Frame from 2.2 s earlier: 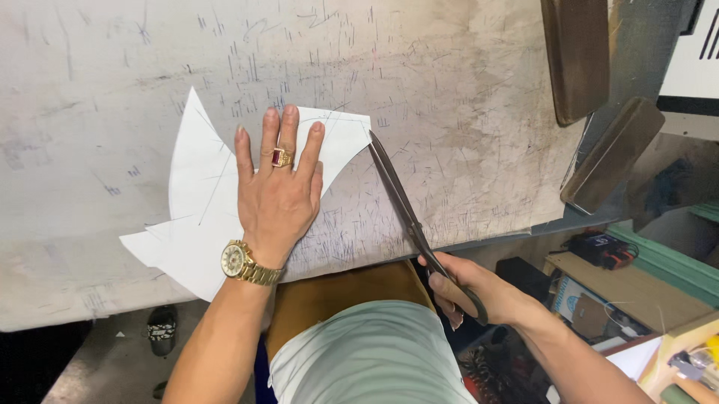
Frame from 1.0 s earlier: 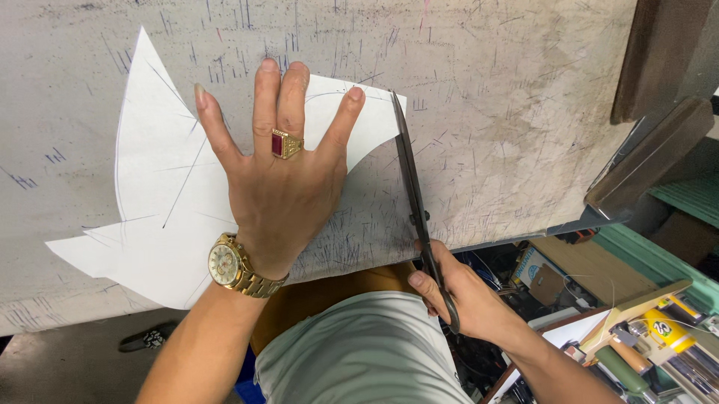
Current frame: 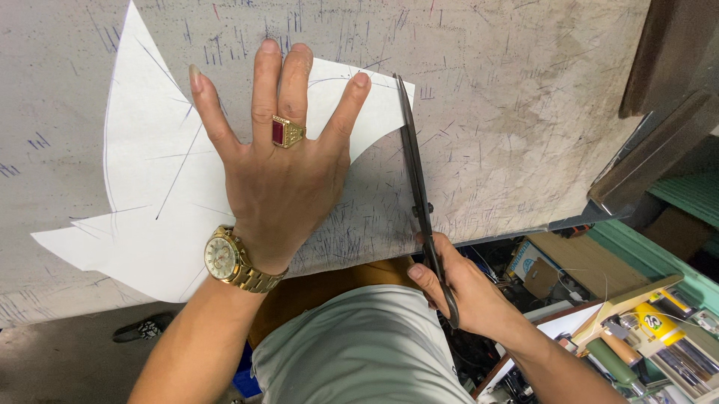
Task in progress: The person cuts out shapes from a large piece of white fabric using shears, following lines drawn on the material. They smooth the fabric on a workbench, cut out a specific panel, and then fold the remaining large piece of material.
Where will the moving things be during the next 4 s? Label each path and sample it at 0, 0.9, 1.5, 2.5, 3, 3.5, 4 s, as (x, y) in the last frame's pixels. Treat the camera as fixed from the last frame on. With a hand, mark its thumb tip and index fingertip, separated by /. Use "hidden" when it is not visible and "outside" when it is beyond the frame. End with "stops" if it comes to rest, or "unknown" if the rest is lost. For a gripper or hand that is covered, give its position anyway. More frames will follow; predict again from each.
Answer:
large dark metal shears: (422, 208) (424, 208) (424, 207) (488, 231) (479, 267) (442, 250) (438, 246)
white fabric panel with drawn lines: (197, 163) (197, 163) (197, 163) (164, 163) (225, 149) (265, 176) (265, 176)
left hand: (333, 103)/(363, 80) (337, 98)/(367, 77) (341, 97)/(368, 77) (359, 169)/(344, 127) (352, 182)/(354, 152) stops
right hand: (412, 269)/(413, 252) (413, 267)/(419, 257) (413, 267)/(415, 255) (485, 288)/(473, 270) (495, 315)/(478, 300) (438, 298)/(442, 294) (433, 298)/(433, 282)

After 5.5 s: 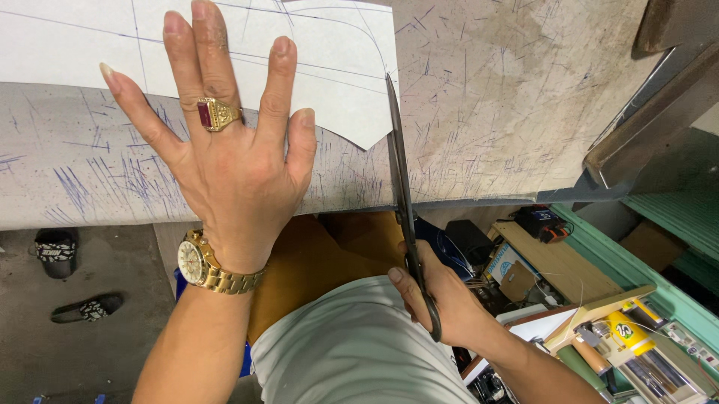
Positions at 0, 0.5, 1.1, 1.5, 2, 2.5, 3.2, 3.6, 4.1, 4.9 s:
large dark metal shears: (404, 209) (404, 208) (405, 199) (406, 197) (409, 197) (418, 198) (430, 195) (432, 174) (443, 170) (466, 156)
left hand: (294, 96)/(291, 33) (293, 95)/(289, 33) (301, 89)/(288, 32) (300, 90)/(289, 32) (296, 95)/(291, 34) (298, 96)/(291, 34) (300, 98)/(293, 37) (310, 97)/(291, 35) (304, 93)/(293, 34) (299, 100)/(295, 37)
right hand: (394, 270)/(395, 257) (395, 272)/(394, 258) (390, 261)/(392, 248) (394, 259)/(395, 248) (403, 258)/(403, 259) (415, 259)/(415, 258) (436, 256)/(431, 255) (434, 239)/(433, 228) (451, 232)/(460, 234) (490, 218)/(501, 215)

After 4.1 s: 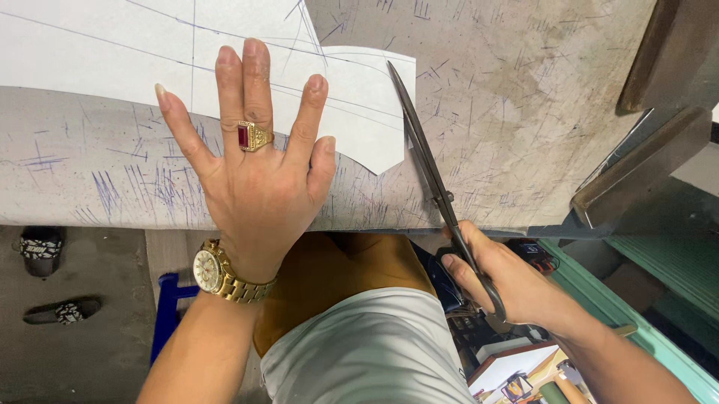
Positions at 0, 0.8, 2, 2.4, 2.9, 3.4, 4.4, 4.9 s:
large dark metal shears: (443, 199) (464, 188) (449, 205) (446, 183) (444, 174) (451, 172) (467, 159) (453, 146)
white fabric panel with drawn lines: (193, 61) (193, 61) (233, 44) (227, 82) stops
left hand: (326, 121)/(325, 71) (321, 127)/(325, 73) (279, 144)/(302, 94) (303, 144)/(281, 100) (299, 141)/(276, 101) (293, 144)/(278, 101) (294, 145)/(281, 105) (295, 146)/(271, 107)
right hand: (448, 258)/(455, 260) (484, 248)/(495, 246) (466, 263)/(475, 261) (462, 245)/(463, 236) (458, 237)/(458, 226) (470, 231)/(469, 223) (500, 216)/(493, 206) (479, 210)/(480, 194)

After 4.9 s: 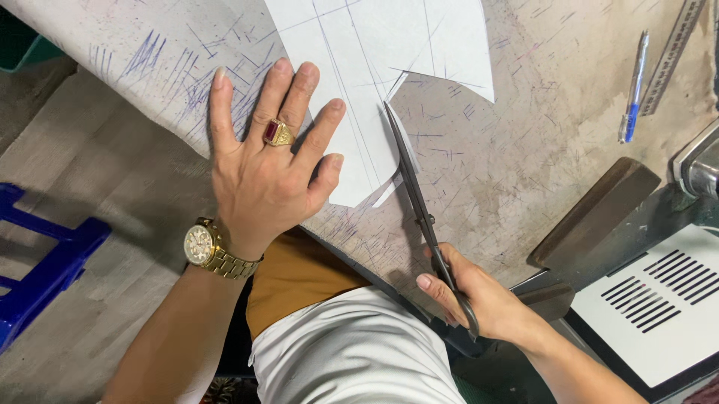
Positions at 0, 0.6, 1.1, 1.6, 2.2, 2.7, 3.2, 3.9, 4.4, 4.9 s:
large dark metal shears: (425, 221) (429, 221) (424, 202) (421, 197) (419, 199) (413, 170) (411, 174) (402, 145) stops
left hand: (335, 143)/(343, 104) (334, 143)/(342, 105) (326, 115)/(312, 45) (323, 114)/(312, 45) (306, 62)/outside (301, 53)/outside (300, 50)/outside (301, 44)/outside (299, 45)/outside outside
right hand: (421, 279)/(423, 270) (429, 278)/(434, 277) (430, 273)/(425, 256) (422, 262)/(420, 249) (419, 263)/(427, 263) (404, 239)/(407, 227) (396, 237)/(407, 239) (376, 218)/(395, 219) (371, 218)/(388, 224) (368, 217)/(374, 212)

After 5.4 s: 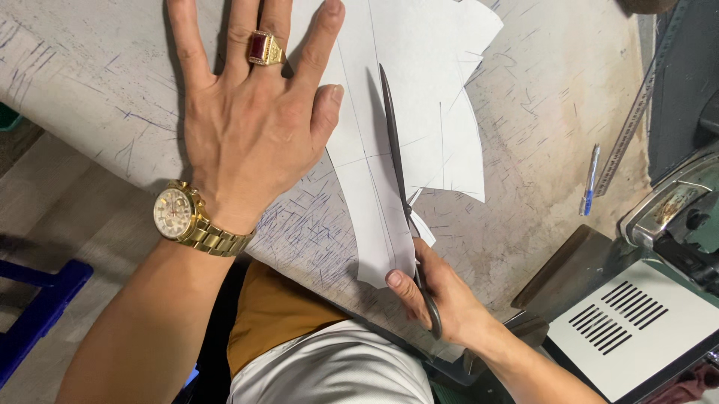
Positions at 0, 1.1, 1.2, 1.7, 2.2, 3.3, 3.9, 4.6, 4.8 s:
large dark metal shears: (407, 209) (401, 183) (401, 183) (399, 174) (398, 164) (412, 148) (435, 144) (462, 142) (468, 137)
left hand: (338, 83)/outside (327, 79)/outside (328, 81)/outside (328, 81)/outside (326, 81)/outside (322, 80)/outside (321, 80)/(331, 5) (315, 88)/(327, 20) (308, 87)/(324, 20)
right hand: (390, 278)/(391, 265) (384, 251)/(387, 244) (382, 251)/(386, 245) (384, 248)/(392, 246) (383, 234)/(395, 239) (409, 218)/(413, 212) (443, 211)/(464, 217) (484, 202)/(488, 190) (511, 193)/(496, 182)

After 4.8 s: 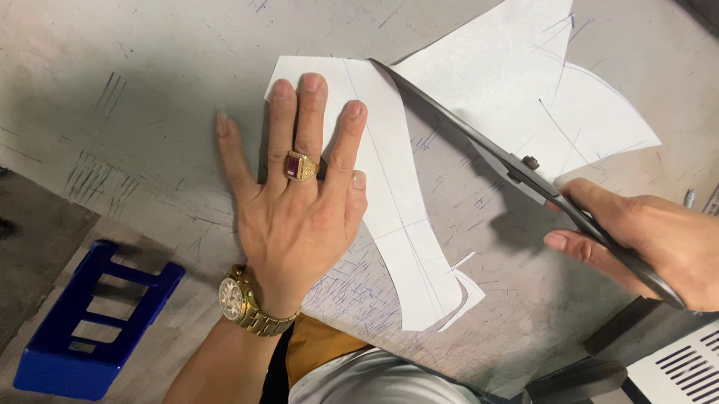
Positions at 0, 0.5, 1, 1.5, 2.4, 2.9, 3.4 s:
large dark metal shears: (525, 172) (536, 161) (530, 150) (543, 139) (572, 260) (574, 330) (578, 389)
large pointed white fabric offcut: (534, 101) (534, 101) (534, 101) (534, 101) (534, 101) (550, 146) (255, 274)
left hand: (346, 157)/(357, 104) (345, 163)/(351, 107) (348, 166)/(354, 105) (348, 163)/(358, 105) (318, 169)/(355, 129) (506, 149)/(514, 143) (160, 271)/(193, 257)
right hand: (577, 239)/(559, 224) (570, 229)/(579, 203) (562, 221)/(578, 191) (589, 200)/(589, 172) (557, 324)/(552, 297) (524, 357)/(541, 338) (427, 284)/(450, 250)

